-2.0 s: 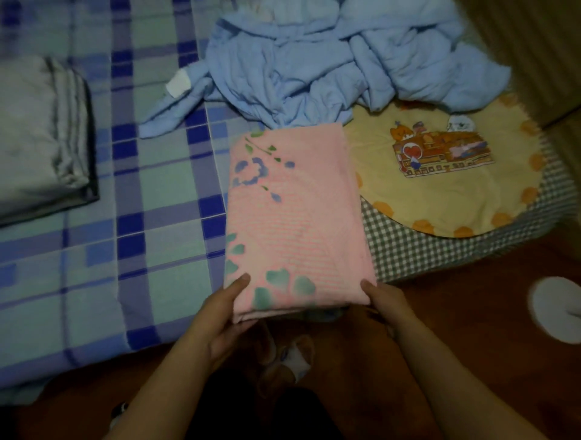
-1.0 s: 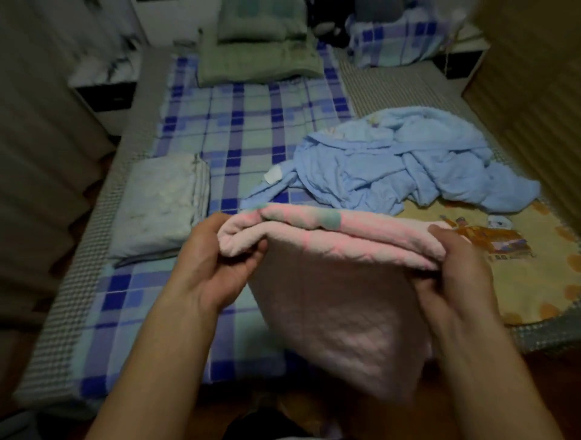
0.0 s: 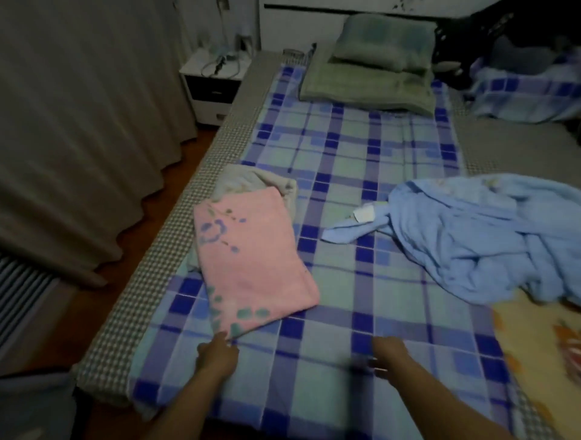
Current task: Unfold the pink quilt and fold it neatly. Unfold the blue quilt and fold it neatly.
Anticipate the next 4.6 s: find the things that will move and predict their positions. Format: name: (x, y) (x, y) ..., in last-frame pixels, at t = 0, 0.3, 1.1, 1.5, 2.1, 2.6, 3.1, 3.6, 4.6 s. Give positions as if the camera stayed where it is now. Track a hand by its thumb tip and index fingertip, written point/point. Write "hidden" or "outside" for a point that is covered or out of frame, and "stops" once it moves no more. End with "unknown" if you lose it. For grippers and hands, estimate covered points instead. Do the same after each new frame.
light blue quilt: (486, 234) (486, 234) (486, 234) (486, 234) (496, 229) (525, 257) outside outside outside
left hand: (234, 349)/(225, 338) (342, 361)/(337, 353) (482, 328)/(473, 327) (465, 318)/(467, 316) (482, 307)/(484, 306) (531, 329)/(532, 326) outside outside outside
right hand: (373, 345)/(370, 348) (515, 427)/(519, 428) (564, 281)/(551, 288) (567, 229)/(561, 235) (536, 234)/(530, 224) outside/(578, 337) outside outside outside

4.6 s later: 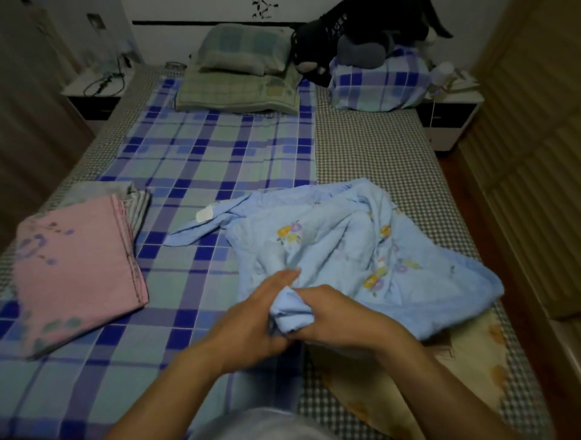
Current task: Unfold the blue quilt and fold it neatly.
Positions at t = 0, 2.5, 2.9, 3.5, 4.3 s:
light blue quilt: (340, 259) (223, 158) (203, 228) (183, 296) (78, 372)
left hand: (294, 339)/(297, 280) (211, 8)/(223, 28) unknown
right hand: (283, 327)/(282, 322) (262, 200)/(305, 133) unknown

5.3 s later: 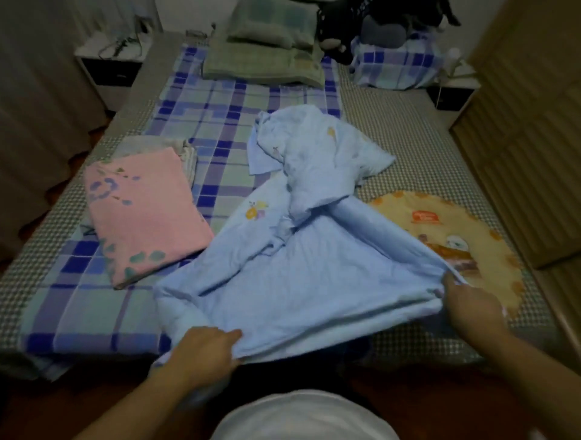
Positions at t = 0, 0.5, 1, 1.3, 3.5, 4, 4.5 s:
light blue quilt: (304, 240) (359, 6) hidden outside outside (337, 195) (348, 262)

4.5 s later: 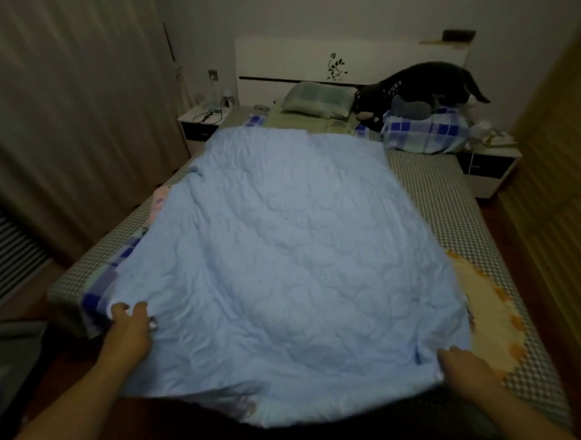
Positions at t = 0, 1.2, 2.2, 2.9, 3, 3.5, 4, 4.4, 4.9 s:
light blue quilt: (295, 259) (322, 278) (242, 238) (240, 239) (240, 238) (208, 262) (177, 264) (167, 265) (169, 259)
left hand: (141, 333)/(140, 315) (190, 376)/(188, 376) (234, 360)/(241, 359) (232, 381)/(228, 378) (229, 372)/(228, 371) (176, 369)/(168, 376) (138, 378)/(130, 380) (139, 376)/(139, 381) (146, 372)/(154, 377)
right hand: (440, 362)/(437, 357) outside (227, 394)/(228, 370) (251, 338)/(260, 338) (277, 342)/(275, 332) (270, 317)/(293, 267) (231, 331)/(222, 334) (151, 378)/(156, 356) (153, 385)/(151, 354)

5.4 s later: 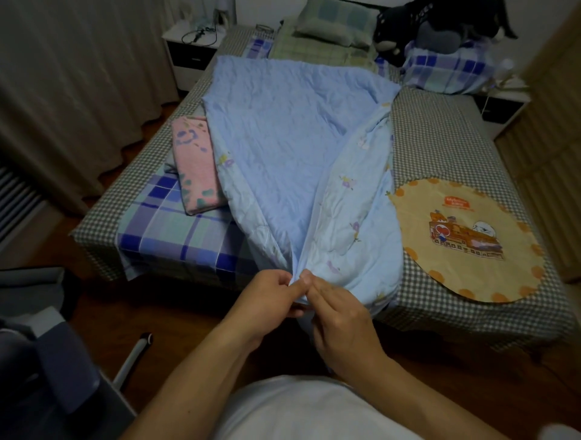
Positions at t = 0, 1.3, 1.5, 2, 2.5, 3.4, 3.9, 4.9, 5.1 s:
light blue quilt: (304, 177) (441, 88) (443, 88) (380, 61) (380, 47) (375, 100) (413, 112) outside outside
left hand: (309, 273)/(309, 292) (500, 50)/(464, 86) (487, 37)/(477, 66) (436, 82)/(443, 80) (384, 8)/(379, 39) (347, 75)/(332, 84) (365, 107)/(362, 110) outside outside
right hand: (317, 308)/(302, 275) outside outside outside outside outside outside outside outside

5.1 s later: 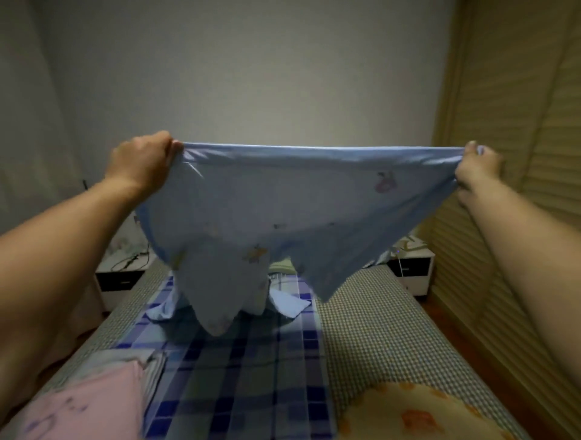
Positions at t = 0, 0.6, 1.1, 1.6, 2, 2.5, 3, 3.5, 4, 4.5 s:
light blue quilt: (277, 222) (300, 438) (300, 429) (282, 404) (291, 379) (290, 379) (322, 370) (328, 358) (282, 410) outside
left hand: (178, 141)/(162, 149) outside outside outside (297, 418)/(294, 401) (273, 413)/(268, 403) (268, 394)/(267, 388) (197, 327)/(204, 341) (175, 387)/(169, 385) outside
right hand: (474, 141)/(463, 149) outside outside outside (412, 402)/(382, 381) (394, 378)/(372, 367) (481, 280)/(461, 261) (461, 254)/(458, 254) (411, 347)/(424, 360) outside

